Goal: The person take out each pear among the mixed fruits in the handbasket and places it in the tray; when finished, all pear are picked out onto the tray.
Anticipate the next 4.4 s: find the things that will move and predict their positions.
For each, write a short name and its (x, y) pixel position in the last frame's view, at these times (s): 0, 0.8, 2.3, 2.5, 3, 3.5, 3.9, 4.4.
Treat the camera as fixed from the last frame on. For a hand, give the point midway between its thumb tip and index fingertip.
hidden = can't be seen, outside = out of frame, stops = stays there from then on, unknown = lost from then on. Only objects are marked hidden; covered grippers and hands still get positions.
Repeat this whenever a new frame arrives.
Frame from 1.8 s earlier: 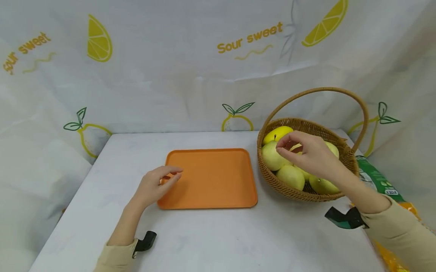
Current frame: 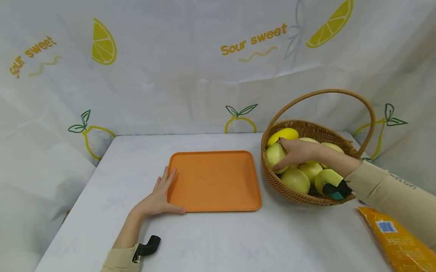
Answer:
pale green pear with stem: (277, 157) (282, 154) (254, 155) (241, 158) (227, 163) (213, 163) (203, 163) (194, 160)
right hand: (281, 155) (285, 153) (257, 151) (244, 155) (229, 161) (214, 162) (205, 161) (198, 159)

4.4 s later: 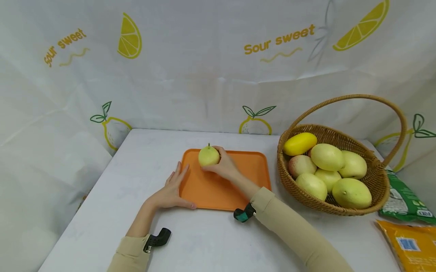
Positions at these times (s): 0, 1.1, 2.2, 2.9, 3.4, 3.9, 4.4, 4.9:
pale green pear with stem: (208, 158) (199, 155) stops
right hand: (212, 157) (203, 155) (219, 162) (234, 172) (256, 174) (298, 173) (322, 163) (326, 163)

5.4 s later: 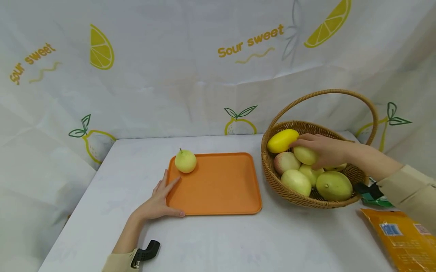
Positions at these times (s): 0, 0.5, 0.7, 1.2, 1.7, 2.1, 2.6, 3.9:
pale green pear: (307, 153) (306, 155) (303, 156) (297, 156) (271, 166) (246, 178) (228, 179) (214, 163)
right hand: (307, 157) (301, 157) (299, 157) (299, 149) (274, 160) (249, 173) (232, 177) (219, 159)

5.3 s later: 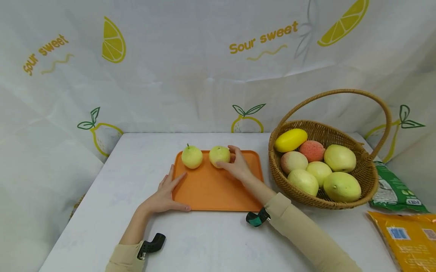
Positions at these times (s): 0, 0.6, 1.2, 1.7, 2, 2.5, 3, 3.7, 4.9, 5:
pale green pear: (303, 183) (303, 183) (303, 183) (303, 183) (303, 183) (303, 183) (304, 183) (305, 183) (301, 163) (301, 162)
right hand: (228, 154) (233, 160) (247, 166) (270, 165) (286, 166) (303, 180) (306, 189) (308, 189) (305, 159) (305, 158)

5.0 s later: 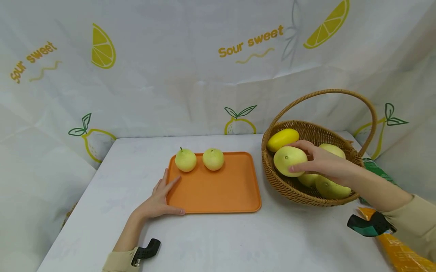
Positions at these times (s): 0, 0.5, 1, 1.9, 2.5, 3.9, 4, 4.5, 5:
pale green pear: (290, 161) (286, 159) (278, 156) (245, 168) (239, 172) (239, 159) stops
right hand: (295, 157) (290, 154) (282, 151) (247, 170) (241, 171) (244, 157) stops

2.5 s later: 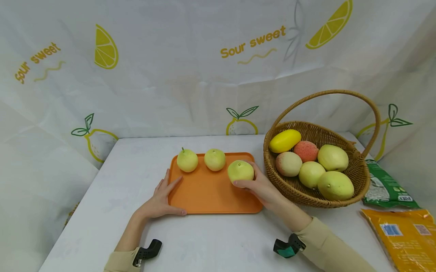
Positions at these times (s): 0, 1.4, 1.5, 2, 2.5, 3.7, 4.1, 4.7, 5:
pale green pear: (240, 173) (241, 159) stops
right hand: (243, 172) (246, 157) (246, 157) (246, 159) (247, 159) (245, 183) (254, 190) (285, 184) (301, 181)

